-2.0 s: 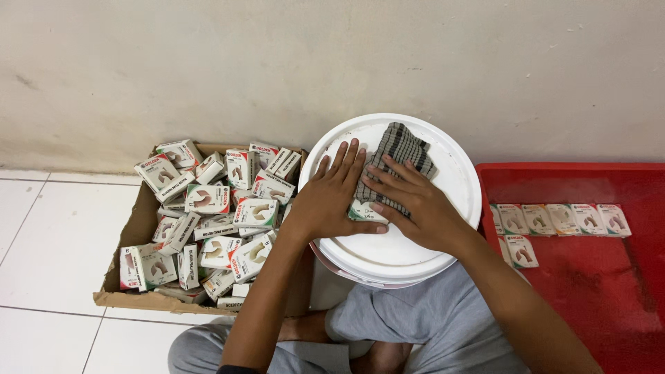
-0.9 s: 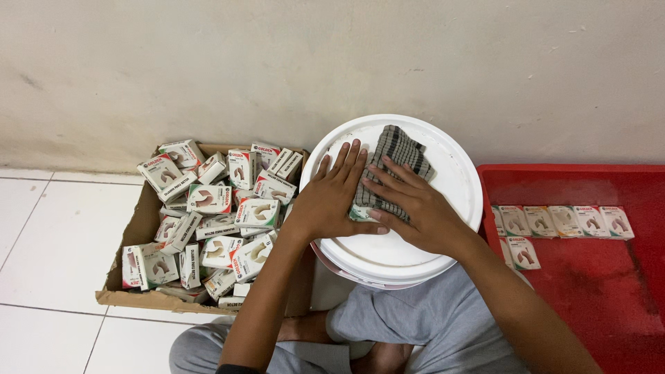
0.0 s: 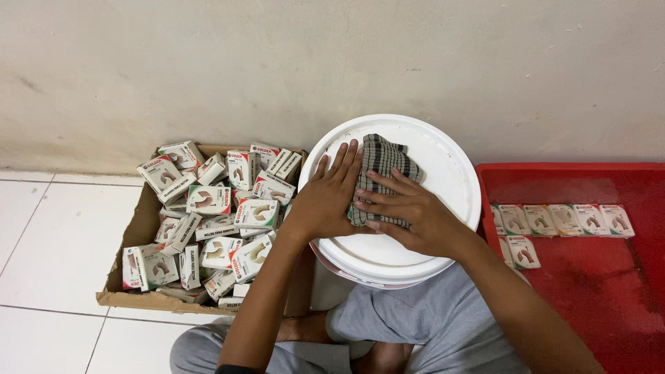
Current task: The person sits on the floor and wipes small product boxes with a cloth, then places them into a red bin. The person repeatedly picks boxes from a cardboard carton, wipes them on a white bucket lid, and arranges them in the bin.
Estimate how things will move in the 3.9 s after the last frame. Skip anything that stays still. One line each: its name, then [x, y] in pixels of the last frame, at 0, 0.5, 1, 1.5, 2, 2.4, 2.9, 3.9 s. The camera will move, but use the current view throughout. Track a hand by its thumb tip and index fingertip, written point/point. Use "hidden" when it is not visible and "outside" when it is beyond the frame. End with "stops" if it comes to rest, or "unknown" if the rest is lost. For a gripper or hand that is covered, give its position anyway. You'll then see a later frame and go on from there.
gray checkered cloth: [383, 177] [384, 179] [383, 177] [387, 174] [395, 168] [389, 172] stops
right hand: [371, 224]/[357, 209] [372, 226]/[357, 210] [370, 225]/[355, 207] [370, 220]/[356, 201] [372, 212]/[360, 187] [373, 213]/[358, 194] [369, 222]/[355, 200] [371, 222]/[355, 204]

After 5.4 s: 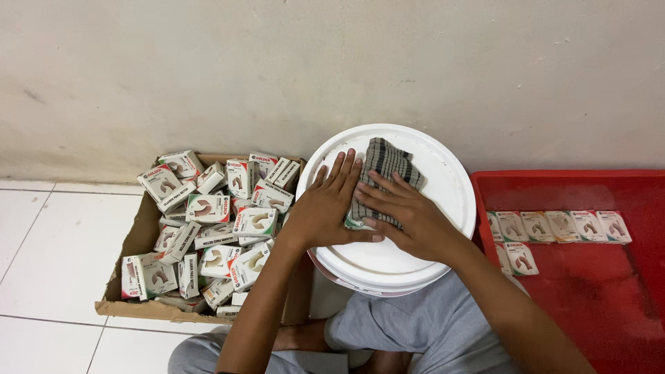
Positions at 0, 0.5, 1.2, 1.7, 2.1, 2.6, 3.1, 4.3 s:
right hand: [368, 222]/[353, 197] [366, 230]/[352, 209] [365, 221]/[353, 201] [367, 230]/[353, 213] [366, 230]/[352, 210] [369, 219]/[356, 196] [370, 216]/[358, 192] [372, 212]/[360, 187]

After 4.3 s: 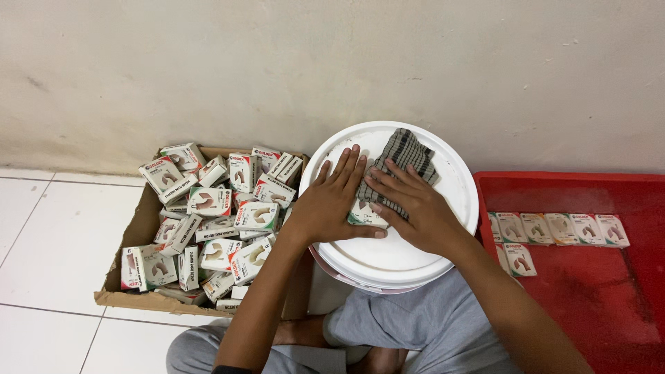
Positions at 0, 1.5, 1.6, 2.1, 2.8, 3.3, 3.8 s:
gray checkered cloth: [399, 169] [385, 177] [388, 170] [383, 175] [386, 173] [383, 179] [386, 174]
left hand: [381, 239]/[365, 160] [375, 240]/[361, 157] [380, 238]/[362, 158] [375, 239]/[361, 157] [378, 236]/[362, 158] [367, 232]/[360, 158] [380, 236]/[362, 157]
right hand: [375, 208]/[364, 183] [370, 225]/[356, 208] [370, 217]/[357, 193] [371, 223]/[355, 206] [369, 218]/[357, 197] [366, 232]/[354, 211] [361, 247]/[354, 197]

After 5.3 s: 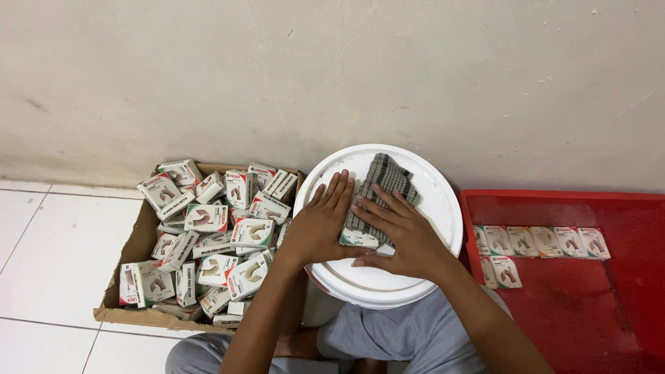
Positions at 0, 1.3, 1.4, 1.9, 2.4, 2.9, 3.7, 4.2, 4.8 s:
gray checkered cloth: [383, 194] [387, 192] [387, 190] [382, 195] [372, 205] [379, 200] [373, 207] [381, 200] [388, 193]
right hand: [353, 264]/[351, 211] [355, 265]/[354, 208] [355, 263]/[354, 205] [354, 264]/[352, 213] [354, 279]/[345, 228] [354, 277]/[348, 220] [353, 287]/[344, 232] [352, 277]/[349, 218] [353, 259]/[353, 209]

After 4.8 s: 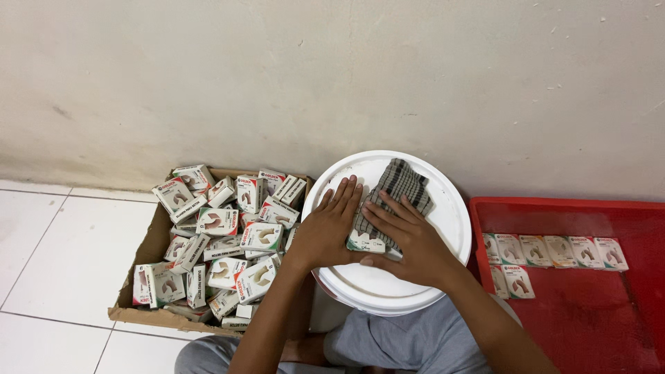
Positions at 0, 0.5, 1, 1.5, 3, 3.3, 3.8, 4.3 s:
gray checkered cloth: [395, 198] [397, 196] [386, 201] [378, 208] [418, 198] stops
small white product box: [368, 230] [367, 228] [367, 230] [364, 234] [366, 226] [366, 225] [366, 225] [368, 212]
left hand: [374, 262]/[361, 187] [374, 262]/[361, 187] [376, 265]/[360, 189] [377, 264]/[361, 189] [376, 272]/[360, 182] [369, 266]/[360, 186] [368, 260]/[354, 191] [353, 224]/[358, 175]
right hand: [359, 263]/[360, 213] [363, 255]/[365, 208] [359, 270]/[357, 218] [358, 283]/[352, 229] [392, 244]/[391, 197] [370, 258]/[374, 191] [376, 258]/[380, 192] [386, 242]/[383, 185]

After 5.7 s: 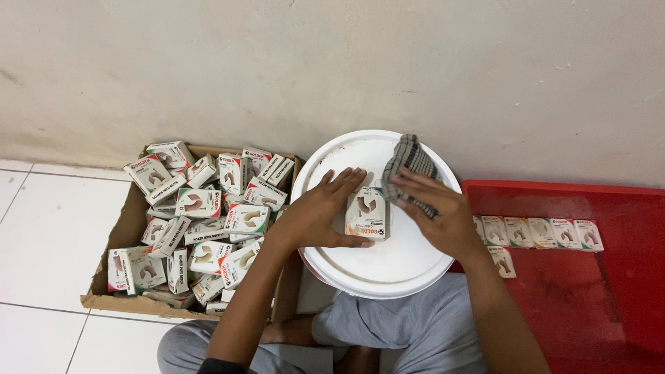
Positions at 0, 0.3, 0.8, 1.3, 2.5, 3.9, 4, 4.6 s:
gray checkered cloth: [412, 175] [384, 185] [384, 183] [384, 184] [384, 186] [391, 180] stops
right hand: [398, 202]/[390, 187] [366, 223]/[354, 206] [365, 225]/[353, 206] [365, 226]/[352, 206] [363, 231]/[354, 209] [363, 234]/[359, 193] [358, 244]/[357, 198] [356, 251]/[356, 201]

